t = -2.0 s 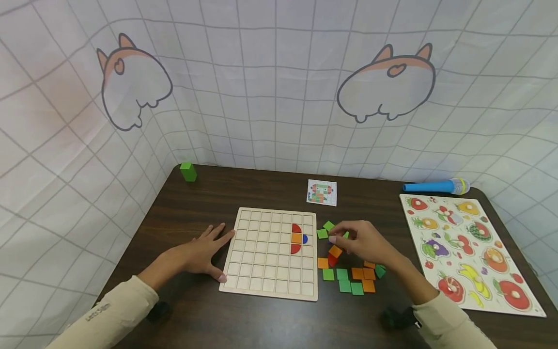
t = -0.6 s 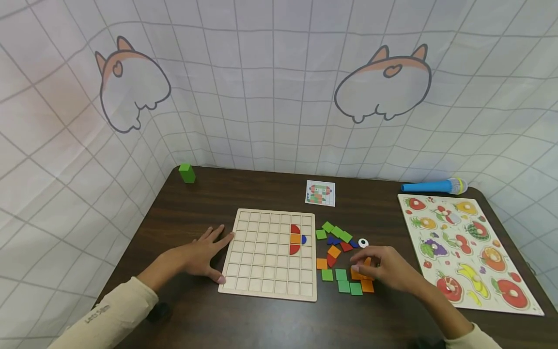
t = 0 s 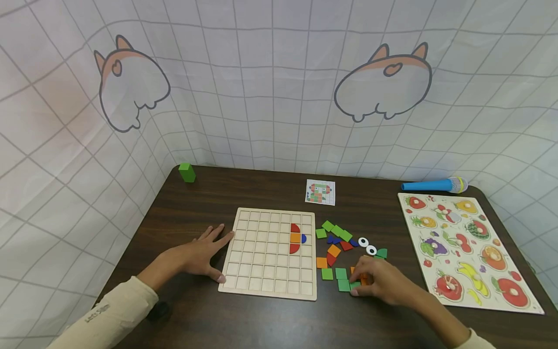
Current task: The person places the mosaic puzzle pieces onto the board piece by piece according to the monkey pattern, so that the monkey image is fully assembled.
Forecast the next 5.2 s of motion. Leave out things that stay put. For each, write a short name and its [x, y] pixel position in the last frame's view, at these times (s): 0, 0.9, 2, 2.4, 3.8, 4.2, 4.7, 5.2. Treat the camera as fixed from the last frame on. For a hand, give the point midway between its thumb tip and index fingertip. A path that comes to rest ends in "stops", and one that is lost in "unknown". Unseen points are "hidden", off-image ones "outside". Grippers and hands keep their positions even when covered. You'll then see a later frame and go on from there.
teal green square tile: [355, 286] [354, 288] [327, 259] [305, 253] [284, 247] stops
right hand: [346, 283] [344, 287] [318, 259] [302, 252] [282, 246] [281, 247] [281, 245] [302, 232]

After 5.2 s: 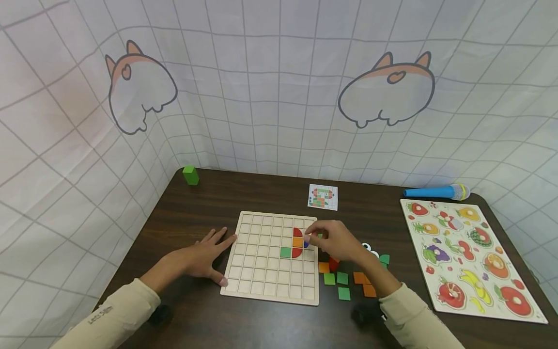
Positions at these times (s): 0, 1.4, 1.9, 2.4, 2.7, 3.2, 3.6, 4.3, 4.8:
right hand: [304, 236] [366, 250] [365, 250] [365, 249] [367, 250] [366, 251] [368, 249] [370, 245] [360, 241]

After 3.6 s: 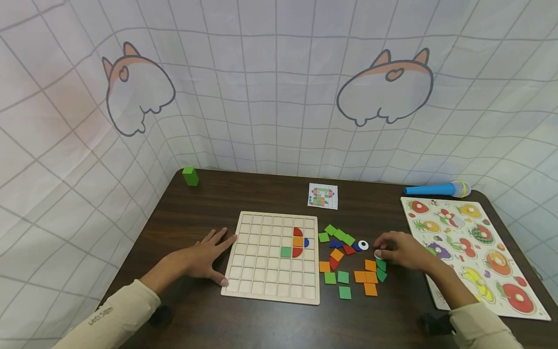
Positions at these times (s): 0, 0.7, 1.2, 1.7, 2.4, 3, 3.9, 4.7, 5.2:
round white eye piece: [363, 245] [363, 245] [363, 244] [363, 243] [363, 243] [364, 244] [348, 234] [302, 234] [288, 238]
right hand: [369, 248] [370, 243] [361, 240] [362, 241] [360, 241] [358, 243] [340, 234] [297, 233] [284, 234]

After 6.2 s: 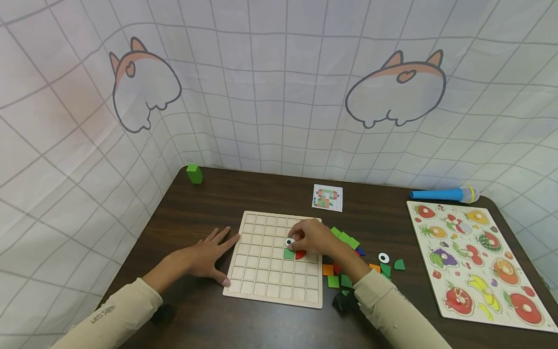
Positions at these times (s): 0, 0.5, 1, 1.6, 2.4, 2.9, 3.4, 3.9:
light green square tile: [353, 242] [353, 242] [353, 242] [353, 242] [352, 243] [353, 242] [345, 234] [313, 225]
right hand: [287, 241] [287, 240] [318, 224] [351, 238] [348, 238] [348, 239] [339, 231] [309, 226]

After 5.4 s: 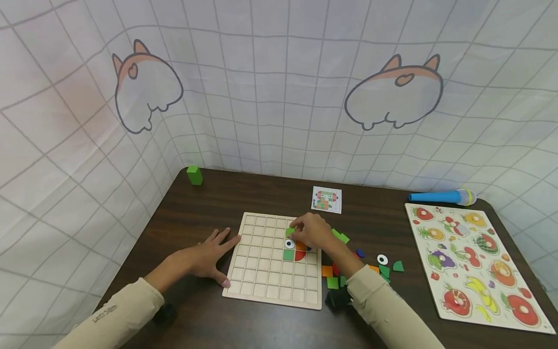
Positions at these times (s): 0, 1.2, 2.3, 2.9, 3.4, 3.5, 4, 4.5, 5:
light green square tile: [344, 238] [344, 238] [343, 239] [343, 235] [328, 230] [323, 229] [295, 227] [283, 228] [279, 232]
right hand: [288, 230] [336, 230] [339, 235] [338, 232] [322, 227] [317, 227] [295, 224] [282, 226] [281, 230]

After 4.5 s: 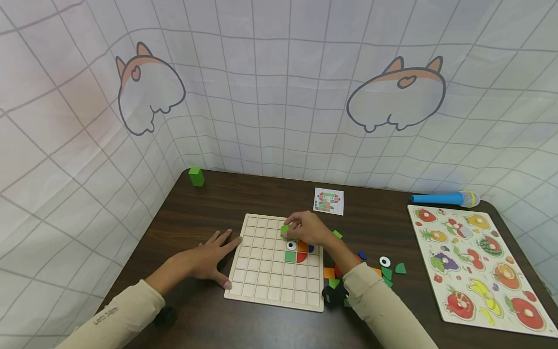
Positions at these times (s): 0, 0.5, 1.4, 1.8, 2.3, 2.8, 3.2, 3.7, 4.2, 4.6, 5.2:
light green square tile: [337, 234] [337, 234] [337, 234] [337, 234] [336, 236] [336, 236] [336, 236] [338, 235] [330, 228] [318, 226] [285, 229]
right hand: [284, 228] [283, 231] [307, 223] [330, 227] [333, 231] [332, 232] [333, 232] [333, 233] [323, 226] [314, 225] [285, 227]

